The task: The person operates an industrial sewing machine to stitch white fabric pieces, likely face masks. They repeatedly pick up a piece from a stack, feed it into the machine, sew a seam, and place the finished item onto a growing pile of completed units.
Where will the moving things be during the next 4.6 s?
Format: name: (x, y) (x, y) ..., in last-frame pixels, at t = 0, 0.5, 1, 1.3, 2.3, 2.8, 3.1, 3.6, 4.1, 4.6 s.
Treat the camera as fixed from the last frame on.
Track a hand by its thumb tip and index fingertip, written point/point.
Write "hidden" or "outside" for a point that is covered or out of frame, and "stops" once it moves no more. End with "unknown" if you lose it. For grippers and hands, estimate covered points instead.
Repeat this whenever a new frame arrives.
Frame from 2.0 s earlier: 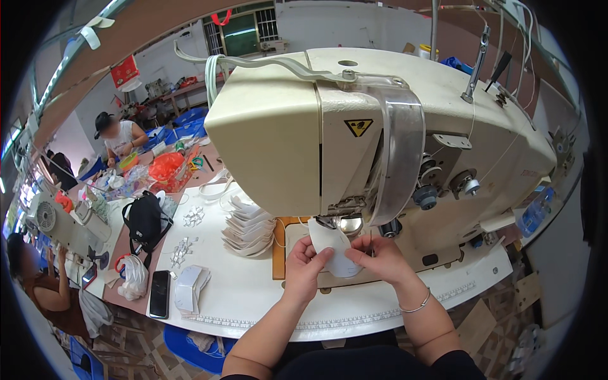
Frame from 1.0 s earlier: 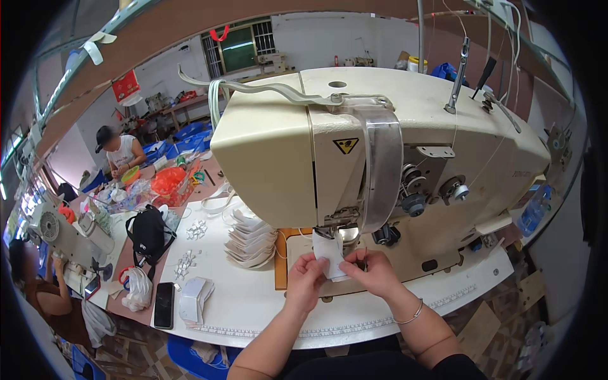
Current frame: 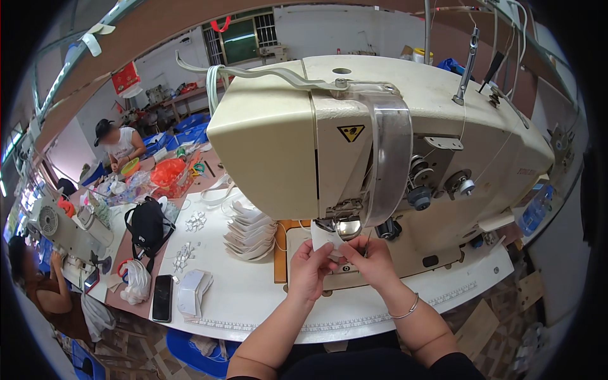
white fabric piece: (325, 238) (324, 236) (321, 234) (320, 232) (325, 232) (308, 230) (312, 234) (321, 243) (325, 244) (326, 241)
green thread snips: (365, 251) (389, 244) (373, 258) (355, 260) (355, 259) (354, 261) (354, 263) (356, 253) (356, 250) (361, 262)
left hand: (330, 245)/(325, 240) (331, 242)/(323, 233) (329, 238)/(323, 226) (327, 236)/(322, 224) (314, 228)/(315, 224) (316, 236)/(314, 232) (296, 219)/(293, 212) (319, 231)/(316, 223) (322, 256)/(328, 244) (321, 261)/(333, 252)
right hand: (343, 248)/(343, 251) (374, 230)/(383, 224) (366, 240)/(367, 233) (351, 246)/(344, 236) (349, 250)/(343, 234) (348, 252)/(344, 235) (348, 253)/(344, 236) (337, 252)/(340, 252) (336, 249)/(335, 251) (344, 247)/(341, 251)

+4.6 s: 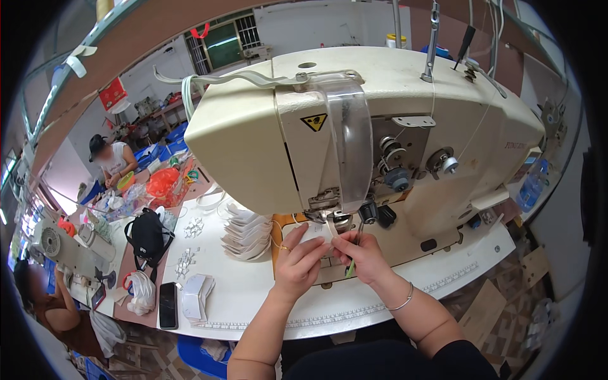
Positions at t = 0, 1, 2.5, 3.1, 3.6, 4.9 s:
white fabric piece: (319, 235) (299, 223) hidden hidden hidden hidden
white fabric piece: hidden hidden (281, 270) (317, 244) (319, 237) (308, 225)
green thread snips: (355, 253) (357, 261) (338, 273) (355, 251) (356, 245) (361, 257)
left hand: (316, 254)/(327, 245) (306, 224)/(305, 212) (270, 266)/(272, 264) (312, 227)/(313, 228) (311, 232)/(307, 225) (306, 222)/(306, 220)
right hand: (337, 239)/(335, 243) (342, 248)/(342, 251) (325, 275)/(324, 267) (335, 236)/(335, 240) (335, 241)/(334, 244) (346, 242)/(342, 246)

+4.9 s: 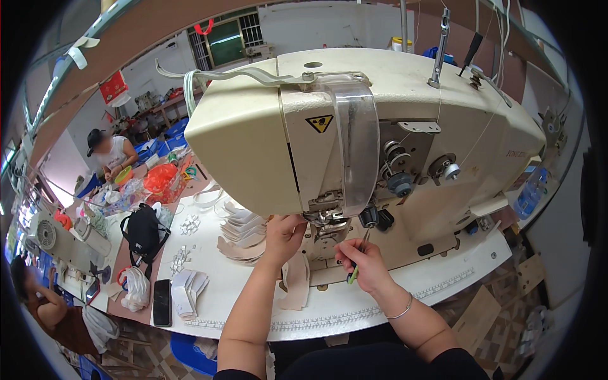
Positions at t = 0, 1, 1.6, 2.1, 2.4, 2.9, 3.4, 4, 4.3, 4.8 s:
white fabric piece: (306, 226) (307, 253) (333, 252) (328, 248) (326, 251) (329, 248) (327, 245) (324, 243) (320, 241) (317, 236)
green thread snips: (358, 259) (363, 262) (363, 237) (380, 232) (364, 247) (368, 244) (364, 239) (355, 241) (355, 243) (359, 248)
left hand: (303, 222)/(304, 221) (306, 223)/(310, 214) (316, 245)/(320, 237) (320, 248)/(322, 236) (324, 255)/(321, 243) (323, 251)/(318, 241) (325, 249)/(318, 239) (319, 244)/(311, 236) (323, 253)/(317, 247) (317, 243)/(312, 237)
right hand: (344, 244)/(339, 248) (356, 235)/(351, 235) (345, 245)/(345, 246) (366, 218)/(373, 214) (352, 240)/(355, 239) (356, 223)/(355, 223) (346, 250)/(347, 247) (334, 244)/(336, 246) stops

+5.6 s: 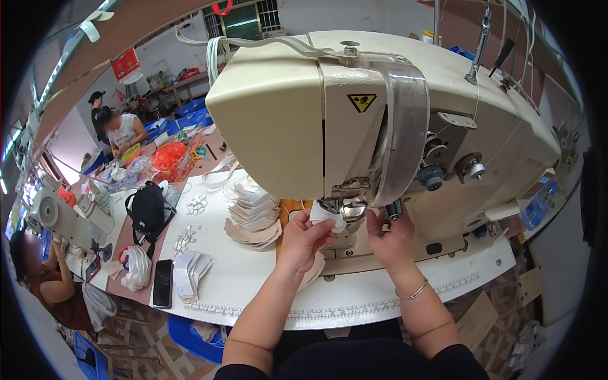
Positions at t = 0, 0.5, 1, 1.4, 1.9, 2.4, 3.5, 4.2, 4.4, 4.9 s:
white fabric piece: (326, 218) (323, 212) (322, 211) (310, 215) (310, 221) (331, 227) (313, 209) (314, 208) (312, 207) (188, 262)
green thread snips: (386, 227) (361, 244) (362, 246) (361, 248) (369, 245) (365, 249) (370, 259) (334, 272) (331, 273) (349, 259)
left hand: (330, 220)/(326, 211) (327, 215)/(324, 205) (317, 200)/(318, 198) (320, 220)/(318, 211) (316, 227)/(322, 225) (327, 243)/(340, 236) (320, 217)/(318, 200) (326, 216)/(320, 195) (321, 215)/(313, 194) (213, 257)/(193, 246)
right hand: (374, 220)/(379, 206) (355, 232)/(348, 219) (354, 231)/(350, 219) (351, 235)/(350, 219) (350, 236)/(351, 229) (349, 233)/(345, 237) (355, 243)/(349, 247) (336, 272)/(328, 265) (333, 272)/(325, 266) (334, 266)/(335, 261)

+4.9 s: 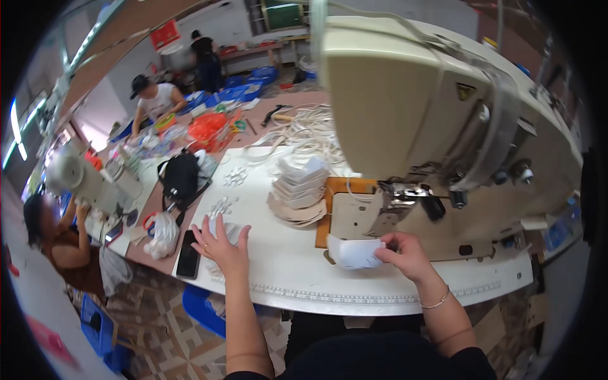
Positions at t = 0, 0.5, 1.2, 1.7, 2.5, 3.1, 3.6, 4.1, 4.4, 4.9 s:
white fabric piece with beige back: (356, 253) (374, 220) (376, 217) (381, 213) (371, 200) (357, 202) (360, 223) (370, 230) (374, 226) (375, 229)
green thread snips: (392, 247) (411, 238) (411, 237) (410, 238) (409, 250) (417, 243) (423, 232) (438, 227) (423, 238) (407, 231)
left hand: (252, 230)/(232, 217) (378, 202)/(375, 206) (375, 227)/(383, 216) (373, 220)/(387, 217) (368, 201)/(379, 200) (365, 186)/(368, 176) (370, 196)/(374, 190) (371, 199)/(375, 197) stops
right hand: (377, 253)/(378, 248) (395, 220)/(393, 222) (398, 224)/(395, 228) (397, 220)/(393, 223) (398, 234)/(391, 235) (417, 215)/(414, 215) (428, 201)/(427, 204) (441, 203)/(438, 200) (416, 214)/(411, 212) (390, 230)/(388, 229)

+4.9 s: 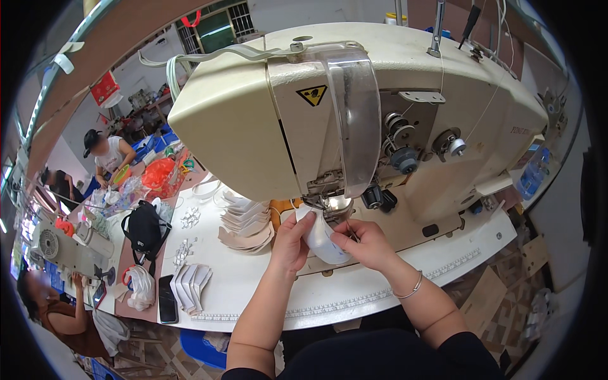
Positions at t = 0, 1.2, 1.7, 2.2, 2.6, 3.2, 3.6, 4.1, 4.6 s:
white fabric piece with beige back: (323, 238) (336, 235) (328, 231) (326, 229) (326, 226) (322, 223) (318, 217) (318, 214) (316, 211)
green thread snips: (353, 234) (371, 216) (362, 222) (358, 224) (358, 228) (363, 222) (360, 221) (387, 215) (385, 212)
left hand: (310, 213)/(314, 209) (320, 228)/(321, 218) (333, 236)/(317, 218) (322, 221)/(313, 207) (316, 217)/(310, 206) (329, 236)/(326, 228) (323, 228)/(320, 221) (319, 217)/(317, 214) (316, 212)/(315, 209)
right hand: (334, 237)/(334, 236) (351, 225)/(350, 225) (345, 227)/(347, 227) (339, 230)/(344, 231) (338, 234)/(342, 234) (344, 232)/(345, 232) (340, 226)/(340, 228) (365, 206)/(370, 203) (368, 202)/(376, 198)

